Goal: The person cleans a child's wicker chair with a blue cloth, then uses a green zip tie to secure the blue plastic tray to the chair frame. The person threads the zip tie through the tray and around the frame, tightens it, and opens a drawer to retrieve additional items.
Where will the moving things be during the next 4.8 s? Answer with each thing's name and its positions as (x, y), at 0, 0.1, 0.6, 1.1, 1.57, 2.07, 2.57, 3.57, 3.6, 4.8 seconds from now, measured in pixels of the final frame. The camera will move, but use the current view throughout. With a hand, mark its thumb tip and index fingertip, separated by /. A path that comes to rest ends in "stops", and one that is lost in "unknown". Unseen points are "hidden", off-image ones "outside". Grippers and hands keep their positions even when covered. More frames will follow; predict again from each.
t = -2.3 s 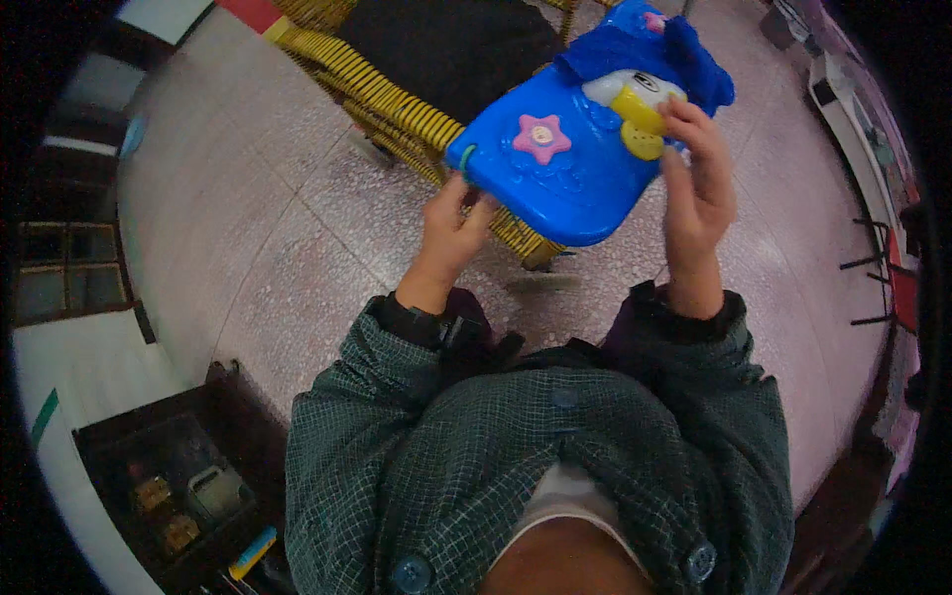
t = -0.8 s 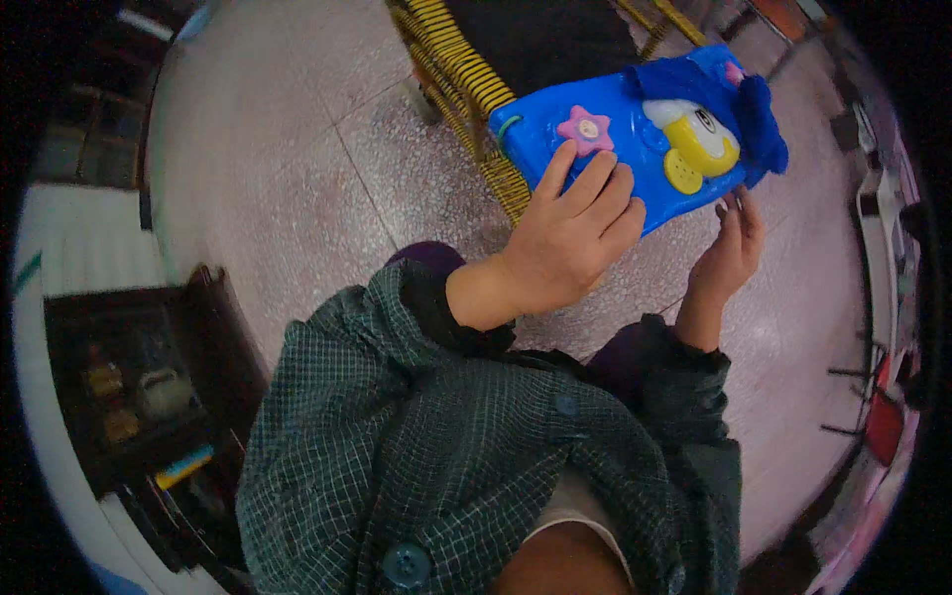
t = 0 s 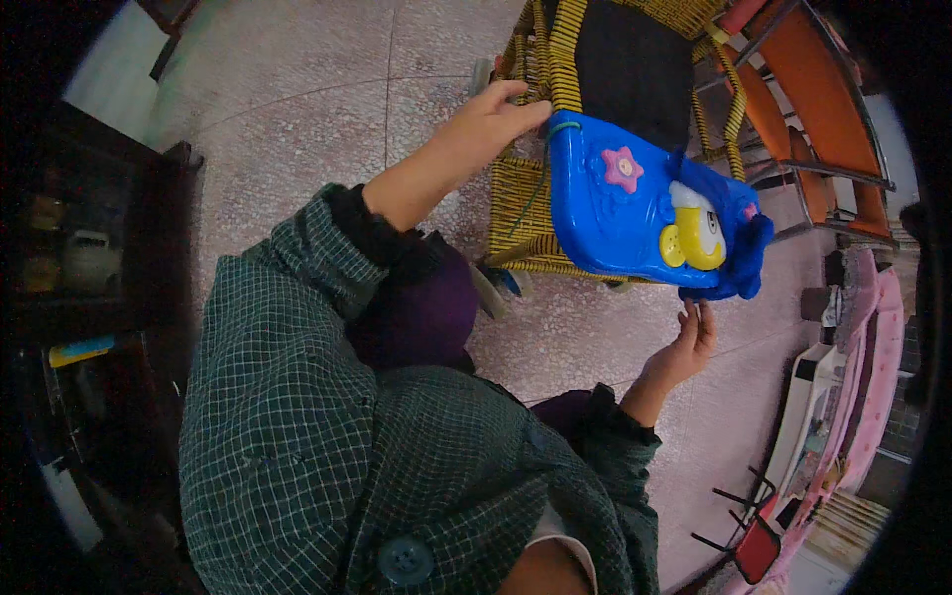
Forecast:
green zip tie: (546, 152) (546, 152) (546, 152) (546, 152) (558, 209) (570, 213) (571, 212) (559, 201) (559, 201) (553, 194)
left hand: (543, 103)/(536, 98) (570, 112)/(560, 115) (594, 125)/(594, 141) (598, 132)/(600, 140) (620, 156)/(617, 169) (632, 168)/(618, 189) (635, 172)/(619, 193) (637, 177)/(617, 194) stops
right hand: (696, 317)/(704, 303) (696, 316)/(705, 302) (693, 318)/(702, 304) (716, 329)/(730, 315) (662, 249)/(685, 211) (608, 234)/(651, 180) (616, 235)/(655, 182) (628, 239)/(663, 189) (629, 240)/(663, 189) (636, 242)/(669, 193)

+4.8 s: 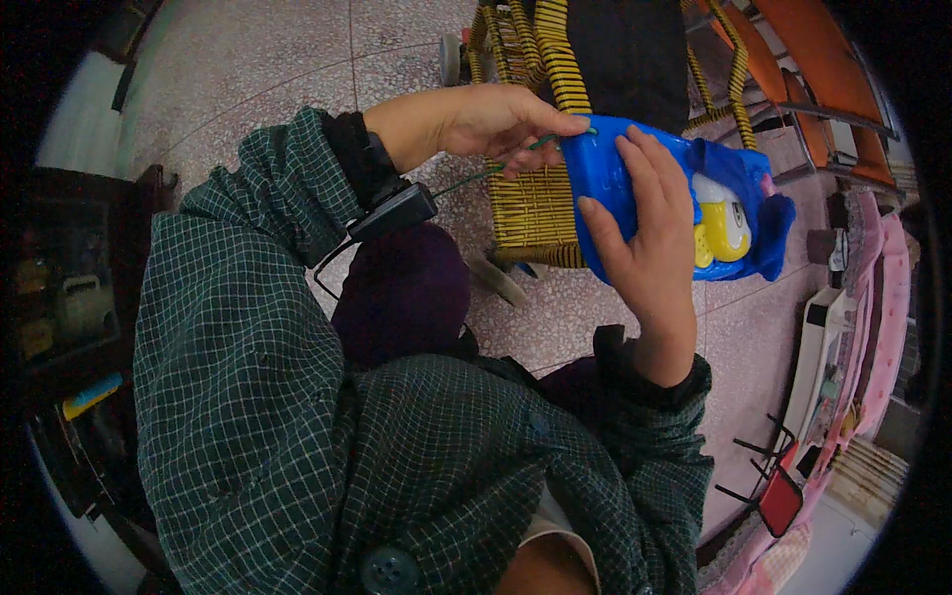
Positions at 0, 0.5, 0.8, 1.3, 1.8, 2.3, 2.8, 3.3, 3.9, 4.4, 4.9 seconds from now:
green zip tie: (521, 153) (536, 140) (538, 148) (559, 143) (554, 147) (541, 153) (542, 154) (554, 157) (558, 157) (556, 158) (549, 161)
left hand: (591, 124)/(567, 157) (579, 124)/(552, 164) (568, 130)/(554, 166) (555, 135)/(550, 163) (546, 145)/(561, 172) (538, 150)/(563, 161) (531, 152)/(550, 171) (544, 160)/(554, 163) (545, 166)/(541, 163) (547, 167)/(543, 169) (543, 168)/(546, 173)

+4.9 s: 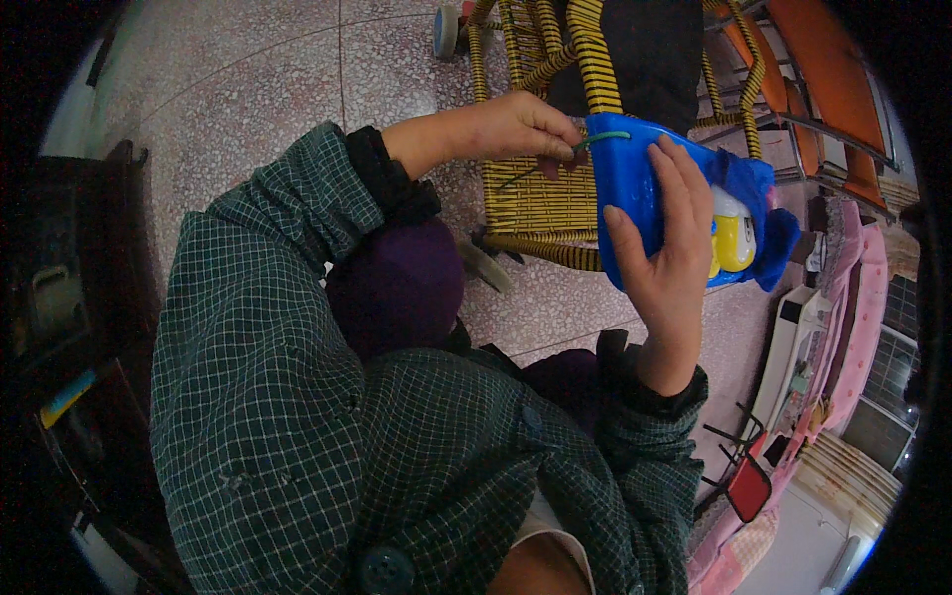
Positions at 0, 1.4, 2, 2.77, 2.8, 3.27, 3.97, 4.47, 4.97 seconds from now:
green zip tie: (576, 147) (546, 150) (529, 148) stops
left hand: (569, 154)/(569, 160) (599, 116)/(589, 144) (598, 89)/(583, 108) (584, 89)/(567, 101) (584, 89)/(567, 100) (605, 153)/(581, 164) (512, 211)/(504, 227) (412, 122)/(411, 117) (163, 371)/(159, 375)
right hand: (619, 211)/(659, 152) (596, 213)/(637, 157) (592, 204)/(637, 149) (577, 184)/(619, 130) (576, 184)/(618, 129) (594, 241)/(631, 180) (479, 288)/(486, 250) (518, 218)/(539, 183) (497, 186)/(518, 152)

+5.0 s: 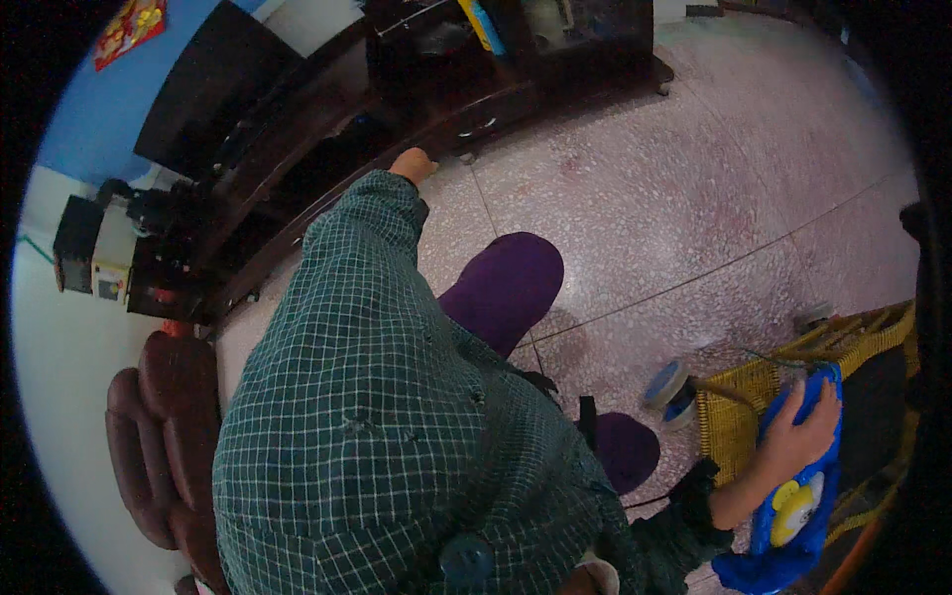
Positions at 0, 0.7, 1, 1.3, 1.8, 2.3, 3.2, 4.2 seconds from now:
dark wooden drawer: (474, 123) (471, 87) (468, 108) (480, 140) (487, 152) stops
left hand: (435, 169)/(427, 166) (493, 135)/(487, 129) (500, 151)/(494, 145) (521, 189)/(515, 180) (519, 193)/(517, 181) (514, 148)/(512, 148) (478, 178)/(489, 166) (476, 160)/(483, 157)
right hand: (802, 386)/(829, 379) (838, 410)/(861, 409) (714, 300)/(737, 282) (685, 280)/(705, 259) (649, 265)/(667, 243) (629, 259)/(643, 245) (613, 277)/(623, 266) (598, 294)/(612, 282)

